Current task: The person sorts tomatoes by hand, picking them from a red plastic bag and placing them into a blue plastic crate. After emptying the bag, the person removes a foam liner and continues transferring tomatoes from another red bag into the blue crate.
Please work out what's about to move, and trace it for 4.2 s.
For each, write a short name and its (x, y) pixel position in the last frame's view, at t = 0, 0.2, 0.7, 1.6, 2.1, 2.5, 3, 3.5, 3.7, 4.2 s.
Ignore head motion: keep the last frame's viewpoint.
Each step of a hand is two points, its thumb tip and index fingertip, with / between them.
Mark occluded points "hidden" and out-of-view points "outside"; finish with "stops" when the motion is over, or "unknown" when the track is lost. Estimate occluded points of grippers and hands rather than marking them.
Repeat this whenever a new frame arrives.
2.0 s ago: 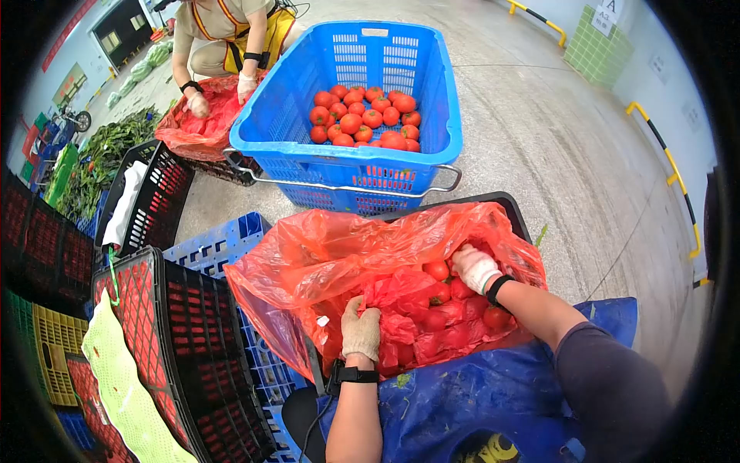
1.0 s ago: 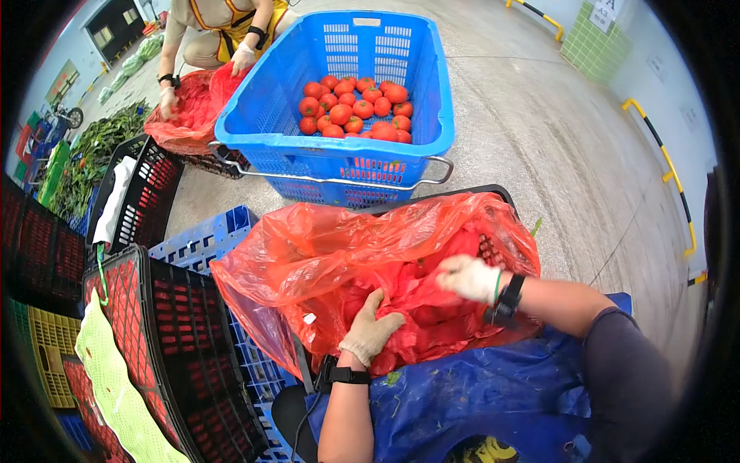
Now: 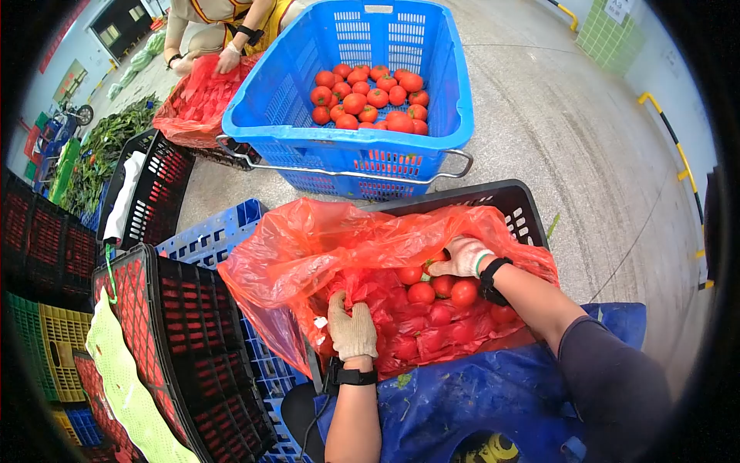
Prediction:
large red plastic bag: (370, 249) (370, 249) (370, 249) (385, 202) (395, 214) stops
bunch of red plastic wrappers: (370, 295) (368, 293) (368, 290) (366, 266) (360, 270) stops
pair of red tomatoes: (439, 259) (437, 262) (455, 260) (416, 88) hidden hidden hidden hidden hidden hidden
pair of red tomatoes: hidden hidden hidden (409, 261) (409, 261) (410, 264) (409, 264) (425, 242) (412, 165) hidden
left hand: (357, 303)/(347, 290) (360, 305)/(348, 293) (359, 305)/(348, 292) (360, 303)/(349, 290) (343, 301)/(328, 290) (347, 301)/(331, 290) stops
right hand: (433, 273)/(441, 242) (433, 279)/(439, 256) (449, 234)/(437, 258) (431, 59)/(415, 73) (414, 232)/(420, 237) (405, 245)/(423, 239) (399, 250)/(417, 240) (437, 199)/(395, 221) (427, 124)/(377, 145) (414, 275)/(412, 262)

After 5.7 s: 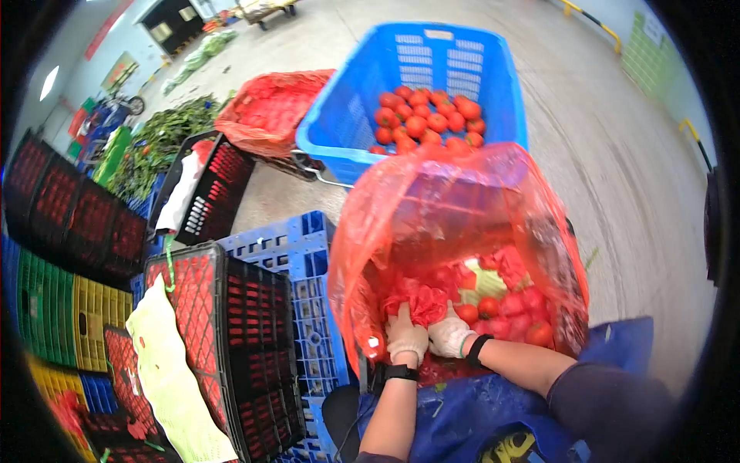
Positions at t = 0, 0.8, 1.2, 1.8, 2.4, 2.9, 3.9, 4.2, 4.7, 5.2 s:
bunch of red plastic wrappers: (419, 299) (428, 295) (426, 317) (444, 295) (474, 337) (435, 301) (467, 321) (437, 296) (410, 319) (398, 306)
left hand: (416, 322)/(403, 305) (417, 302)/(413, 296) (460, 339)/(454, 343) (437, 333)/(432, 316) (484, 363)/(483, 358) (426, 321)/(421, 316) (452, 348)/(458, 336) (432, 353)/(434, 340) (409, 350)/(410, 329) (407, 339)/(398, 323)
right hand: (430, 340)/(434, 333) (432, 279)/(439, 267) (450, 305)/(445, 302) (478, 284)/(476, 273) (482, 323)/(475, 305) (475, 312)/(478, 299) (496, 302)/(501, 298) (450, 360)/(444, 343) (457, 336)/(450, 330) (493, 325)/(489, 311)

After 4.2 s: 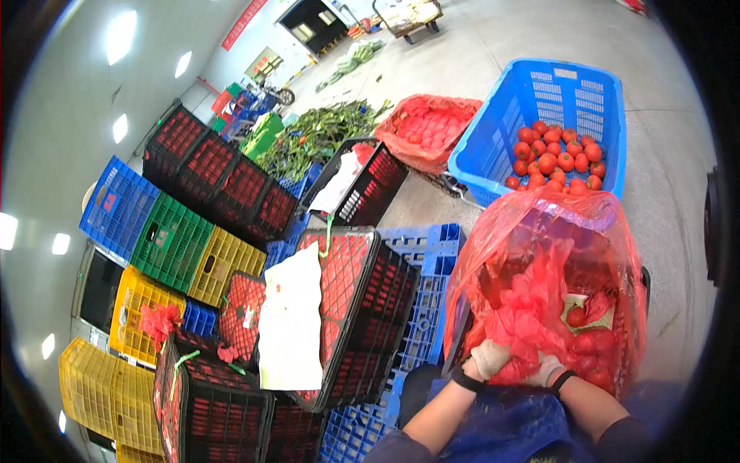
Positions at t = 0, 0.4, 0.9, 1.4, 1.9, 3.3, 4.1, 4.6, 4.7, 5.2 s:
bunch of red plastic wrappers: (527, 313) (497, 329) (500, 308) (520, 318) (524, 289) (499, 316) (499, 317) (522, 334) (509, 339) (534, 321)
left hand: (506, 355)/(512, 347) (491, 350)/(498, 334) (492, 338)/(491, 324) (517, 332)/(521, 318) (511, 304)/(513, 291) (484, 329)/(486, 317) (497, 329)/(504, 323) (526, 336)/(530, 317) (527, 343)/(527, 323) (541, 354)/(509, 314)
right hand: (518, 371)/(520, 357) (532, 356)/(529, 349) (559, 348)/(561, 337) (563, 343)/(565, 333) (583, 301)/(585, 287) (589, 290)/(600, 289) (501, 346)/(508, 338) (546, 313)/(528, 307) (526, 323)/(517, 315) (553, 315)/(542, 310)

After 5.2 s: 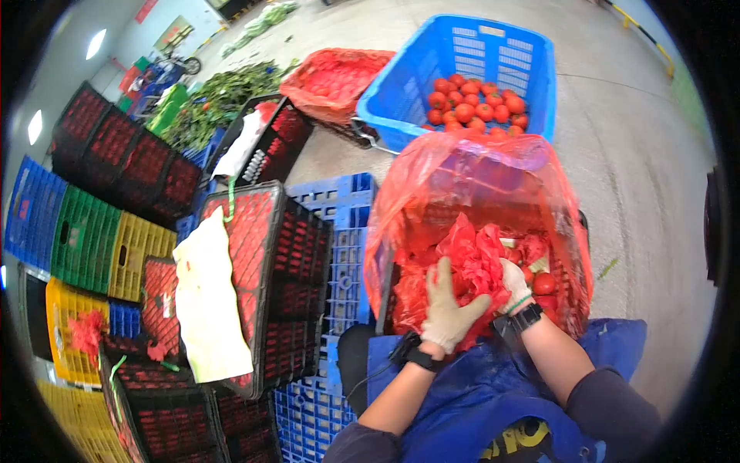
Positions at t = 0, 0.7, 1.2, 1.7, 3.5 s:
large red plastic bag: (476, 214) (476, 214) (476, 214) (476, 214) (471, 265)
bunch of red plastic wrappers: (474, 264) (415, 275) (447, 245) (465, 247) (465, 247)
left hand: (484, 299)/(440, 260) (397, 273)/(387, 257) (463, 285)/(453, 262) (489, 258)/(485, 228) (500, 262)/(496, 248)
right hand: (489, 258)/(476, 253) (506, 252)/(515, 236) (496, 266)/(511, 241) (500, 259)/(512, 240) (537, 274)/(534, 266)

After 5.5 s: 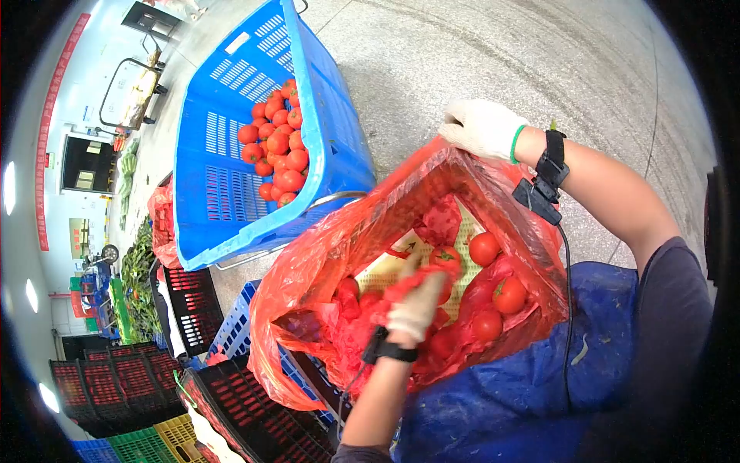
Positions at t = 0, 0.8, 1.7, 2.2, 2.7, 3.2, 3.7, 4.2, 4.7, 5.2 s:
large red plastic bag: (399, 243) (401, 254) (403, 251) (398, 237) (393, 241) (403, 224) (402, 228) (414, 225) (413, 229) (402, 248)
red tomato: (443, 264) (202, 221) hidden hidden hidden hidden hidden hidden hidden hidden
red tomato: hidden (395, 296) (278, 264) hidden hidden hidden hidden hidden hidden hidden
red tomato: hidden hidden hidden hidden hidden (398, 286) (328, 266) hidden hidden hidden
red tomato with green stem: hidden hidden hidden hidden hidden hidden hidden hidden (466, 296) (443, 285)
left hand: (437, 275)/(414, 257) (179, 246)/(216, 213) (251, 262)/(302, 236) (453, 279)/(442, 258) (494, 258)/(474, 235) (383, 294)/(408, 268) (297, 302)/(331, 267) (324, 253)/(333, 232) (472, 304)/(461, 282) (419, 272)/(442, 262)
right hand: (446, 137)/(454, 136) (428, 183)/(426, 179) (428, 183)/(429, 178) (429, 186)/(432, 179) (426, 187)/(427, 181) (426, 186)/(430, 180) (426, 188)/(432, 182) (430, 186)/(433, 182) (431, 187)/(435, 181) (427, 182)/(431, 179)

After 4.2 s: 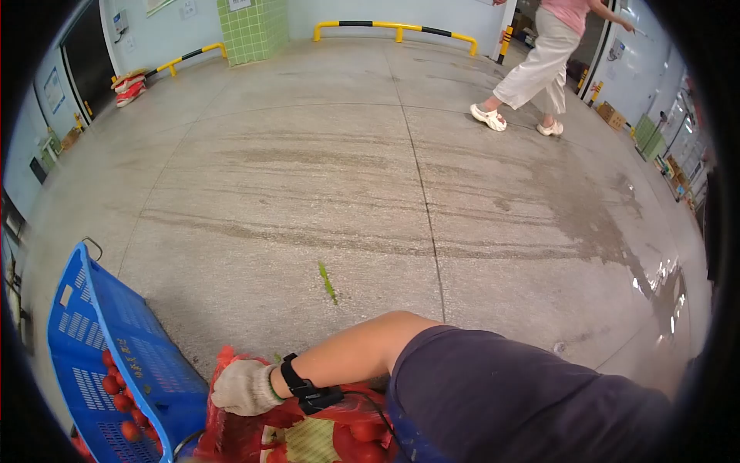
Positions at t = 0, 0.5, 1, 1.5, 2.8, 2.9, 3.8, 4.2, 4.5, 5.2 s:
large red plastic bag: (249, 431) (252, 432) (248, 451) (238, 455) (261, 449) (250, 454) (242, 456) (251, 454) (257, 453) (241, 458)
red tomato with green stem: hidden (345, 439) (302, 455) (269, 462) (124, 448) hidden hidden hidden hidden hidden
red tomato: hidden hidden hidden (364, 452) (364, 452) (364, 452) (364, 452) (364, 452) (364, 452) outside
left hand: outside (351, 442)/(334, 432) (277, 457)/(291, 440) outside/(253, 452) (223, 460)/(230, 448) (308, 428)/(294, 418) outside/(257, 462) unknown
right hand: (232, 406)/(234, 401) (235, 405)/(237, 398) (229, 405)/(232, 400) (233, 417)/(231, 410) (222, 412)/(228, 417) (219, 408)/(221, 410) (225, 416)/(232, 419) stops

